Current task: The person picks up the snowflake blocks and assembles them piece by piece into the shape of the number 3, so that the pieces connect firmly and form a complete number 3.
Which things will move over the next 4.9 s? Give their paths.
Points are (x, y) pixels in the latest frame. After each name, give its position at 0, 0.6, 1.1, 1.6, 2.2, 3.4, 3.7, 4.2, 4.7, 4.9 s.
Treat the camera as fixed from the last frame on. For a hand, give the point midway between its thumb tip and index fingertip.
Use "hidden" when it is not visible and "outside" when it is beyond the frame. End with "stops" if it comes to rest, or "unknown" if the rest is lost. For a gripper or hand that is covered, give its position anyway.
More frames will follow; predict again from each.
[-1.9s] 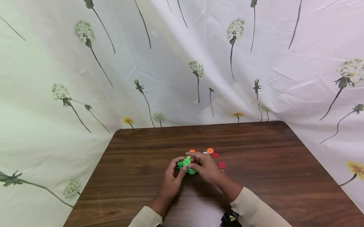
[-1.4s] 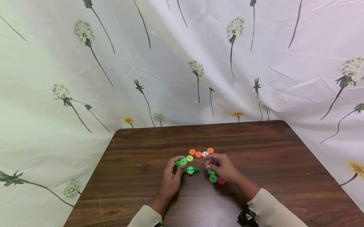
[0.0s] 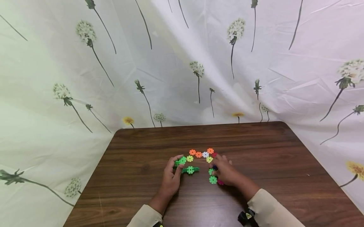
green snowflake block: (212, 172) (212, 172) (213, 171) (205, 167) (194, 158) (191, 163) (191, 162) (185, 158) (185, 155) (184, 155)
right hand: (203, 172) (203, 173) (203, 172) (198, 170) (187, 162) (183, 165) (183, 165) (198, 175) (201, 179) (201, 179)

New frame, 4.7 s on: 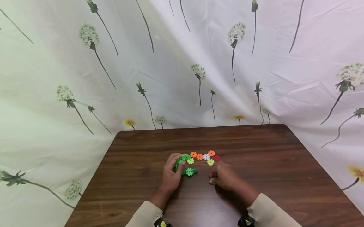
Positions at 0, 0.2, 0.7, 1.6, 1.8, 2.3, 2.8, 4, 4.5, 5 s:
green snowflake block: (214, 182) (212, 179) (209, 175) (196, 159) (195, 160) (196, 161) (194, 161) (188, 160) (188, 161) (189, 162)
yellow snowflake block: (210, 162) (210, 162) (210, 162) hidden hidden hidden hidden (210, 161) (207, 162) (198, 160)
right hand: (202, 181) (202, 181) (198, 176) (187, 159) (186, 159) (187, 160) (186, 160) (202, 162) (199, 163) (191, 163)

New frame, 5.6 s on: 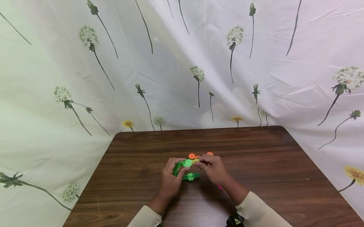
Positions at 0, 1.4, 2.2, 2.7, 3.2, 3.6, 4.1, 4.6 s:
green snowflake block chain: (180, 168) (178, 166) (171, 164) (169, 164) (176, 168) (181, 170) (185, 171) (190, 170)
green snowflake block: (188, 163) (188, 160) (180, 156) (179, 157) (186, 158) (191, 161) (191, 160) (187, 158)
yellow snowflake block: (195, 161) (195, 158) (186, 155) (186, 157) (192, 156) (196, 158) (190, 155) (184, 152)
yellow snowflake block: (189, 163) (189, 163) (189, 163) (189, 163) (196, 161) (200, 153) (198, 154) (197, 156)
left hand: (181, 164) (175, 160) (167, 157) (166, 158) (175, 162) (181, 164) stops
right hand: (187, 165) (197, 161) (184, 159) (182, 163) (192, 160) (195, 154) (192, 155) (192, 157)

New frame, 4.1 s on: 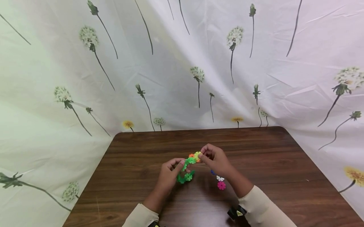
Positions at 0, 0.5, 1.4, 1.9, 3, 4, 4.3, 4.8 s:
green snowflake block chain: (185, 172) (190, 171) (192, 177) (193, 177) (193, 179) (187, 179) stops
green snowflake block: (191, 160) (187, 158) (187, 162) (188, 162) (188, 166) (185, 164) stops
yellow snowflake block: (190, 156) (184, 152) (182, 158) (183, 158) (182, 162) (179, 161) stops
yellow snowflake block: (198, 155) (197, 157) (199, 164) (199, 165) (198, 168) (195, 165) stops
left hand: (179, 161) (181, 163) (184, 166) (185, 166) (186, 170) (183, 167) (184, 167) (186, 167)
right hand: (192, 155) (192, 158) (192, 165) (191, 166) (189, 169) (208, 160) stops

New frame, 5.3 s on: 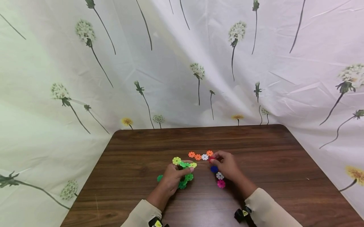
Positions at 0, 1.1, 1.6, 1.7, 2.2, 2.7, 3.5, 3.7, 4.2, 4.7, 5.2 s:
red snowflake block: (212, 158) (200, 164) (200, 163) (199, 163) (199, 165) (196, 164) (195, 166) (195, 166) (196, 167) stops
red snowflake block: hidden hidden hidden hidden hidden hidden (222, 168) (222, 168) (216, 165) (205, 166) (205, 167)
right hand: (204, 160) (194, 167) (193, 166) (193, 167) (190, 169) (199, 165) (214, 168) (215, 169) (208, 167) (197, 168) (197, 168)

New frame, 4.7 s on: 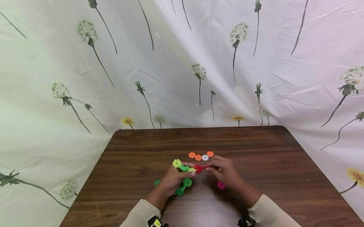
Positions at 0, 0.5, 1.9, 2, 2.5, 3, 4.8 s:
left hand: (189, 170) (188, 170) (190, 174) (190, 174) (190, 174) (188, 171) (174, 159)
right hand: (198, 169) (198, 169) (197, 171) (197, 171) (196, 171) (203, 163) (201, 167)

